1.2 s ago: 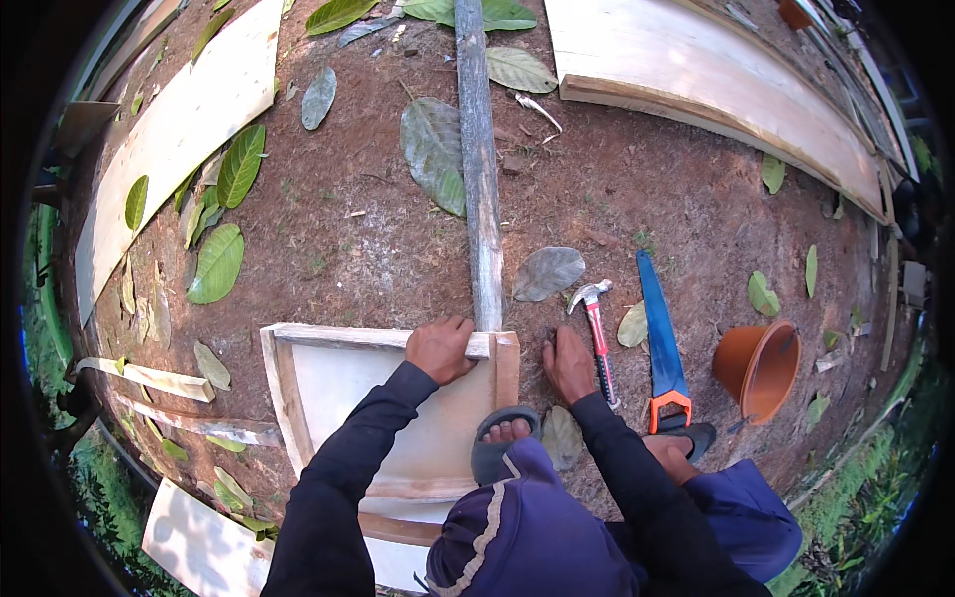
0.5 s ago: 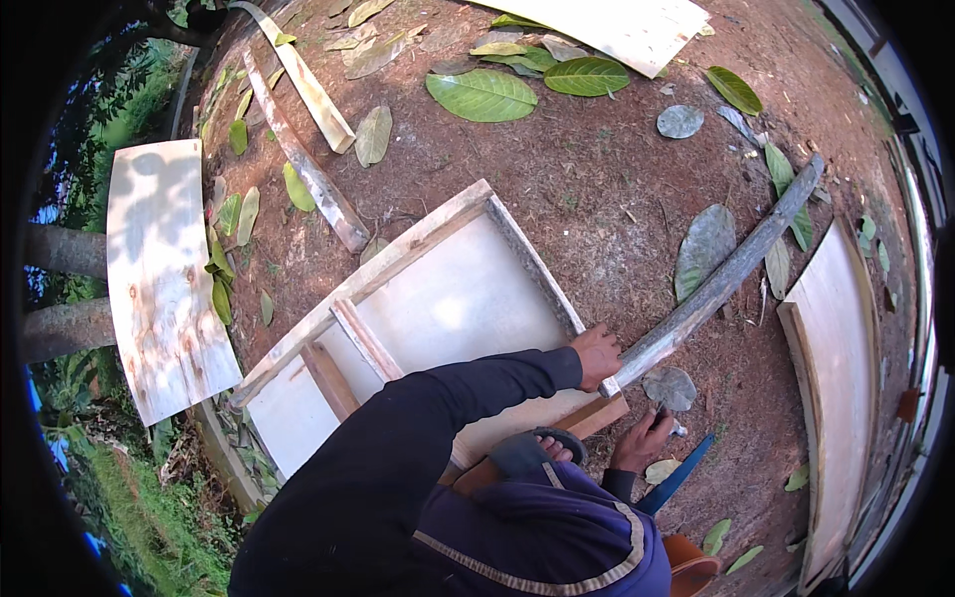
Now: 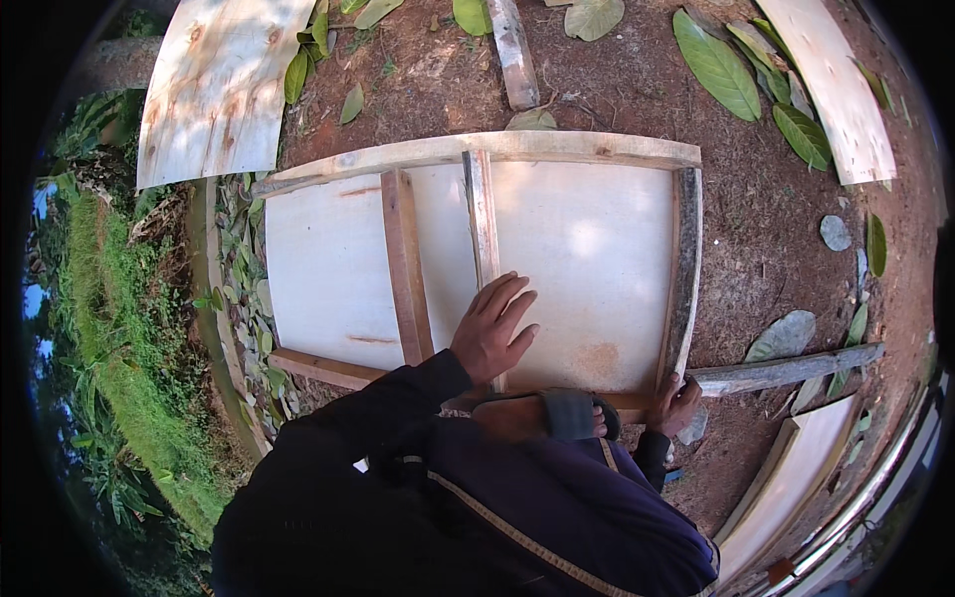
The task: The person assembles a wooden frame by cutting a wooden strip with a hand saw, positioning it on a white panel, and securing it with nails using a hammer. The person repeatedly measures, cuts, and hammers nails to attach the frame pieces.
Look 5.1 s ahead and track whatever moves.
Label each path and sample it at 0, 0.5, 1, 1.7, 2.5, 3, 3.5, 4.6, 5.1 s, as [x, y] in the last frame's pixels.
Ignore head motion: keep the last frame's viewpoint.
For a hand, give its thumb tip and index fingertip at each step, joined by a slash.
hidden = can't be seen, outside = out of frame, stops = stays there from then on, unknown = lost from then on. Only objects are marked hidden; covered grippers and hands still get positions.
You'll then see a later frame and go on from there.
short reddish-brown wooden strip: [407, 276] [403, 287] [440, 285] [411, 273] hidden hidden hidden hidden hidden
claw hammer with red handle: [663, 459] [663, 459] [663, 459] [663, 459] [663, 459] [663, 459] [624, 452] [639, 412] [619, 421]
small bunch of dark nails: hidden hidden hidden hidden [686, 414] [682, 394] [680, 382] [678, 366] [668, 372]
left hand: [527, 330]/[525, 295] [425, 278]/[404, 274] [455, 283]/[444, 276] [417, 280]/[393, 247] [673, 399]/[685, 393] [671, 395]/[667, 392] [670, 384]/[671, 377] [669, 365]/[667, 361] [658, 372]/[656, 368]
right hand: [675, 377]/[684, 381] [661, 372]/[676, 383] [657, 373]/[673, 382] [663, 373]/[674, 377] [677, 416]/[692, 416] [628, 447]/[633, 451] [598, 439]/[606, 454] [625, 406]/[626, 410] [598, 420]/[599, 426]

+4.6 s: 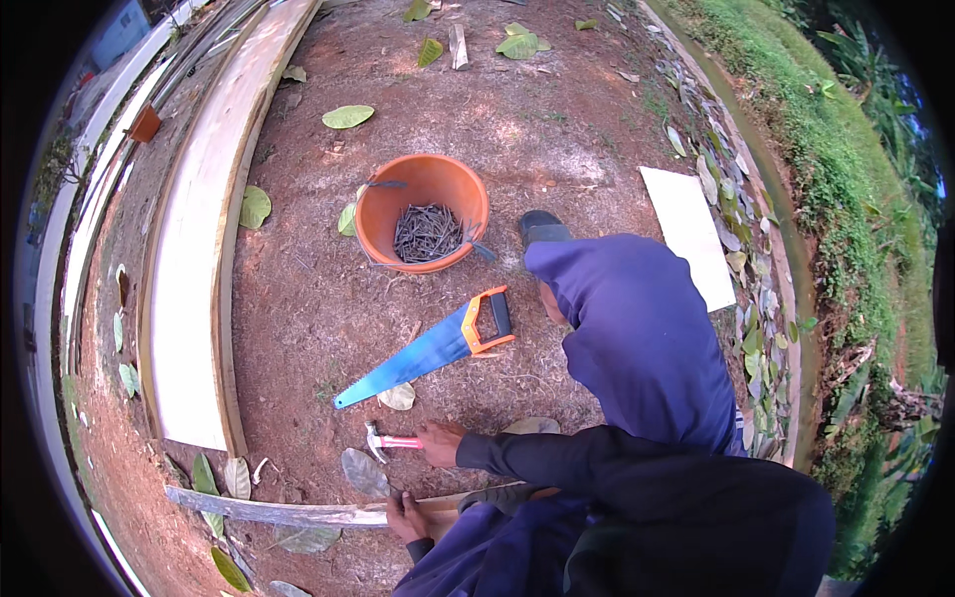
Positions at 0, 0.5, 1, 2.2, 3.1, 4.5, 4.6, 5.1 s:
claw hammer with red handle: [413, 442] [433, 434] [417, 438] [416, 400] stops
small pale wood block: hidden hidden hidden hidden [456, 5] [280, 148] [274, 182] [402, 505]
small bunch of dark nails: [395, 494] [402, 488] [404, 501] hidden hidden [301, 321] [306, 343] [415, 504]
left hand: [404, 495]/[407, 495] [413, 489]/[415, 488] [410, 494]/[413, 495] [340, 569]/[327, 569] [319, 237]/[317, 244] [306, 287]/[303, 306] [308, 304]/[303, 322] [406, 490]/[402, 485]
right hand: [433, 452]/[427, 440] [458, 440]/[451, 424] [445, 455]/[457, 456] [370, 142]/[372, 131] [468, 22]/[472, 19] [309, 147]/[294, 152] [307, 177]/[292, 181] [435, 479]/[415, 474]

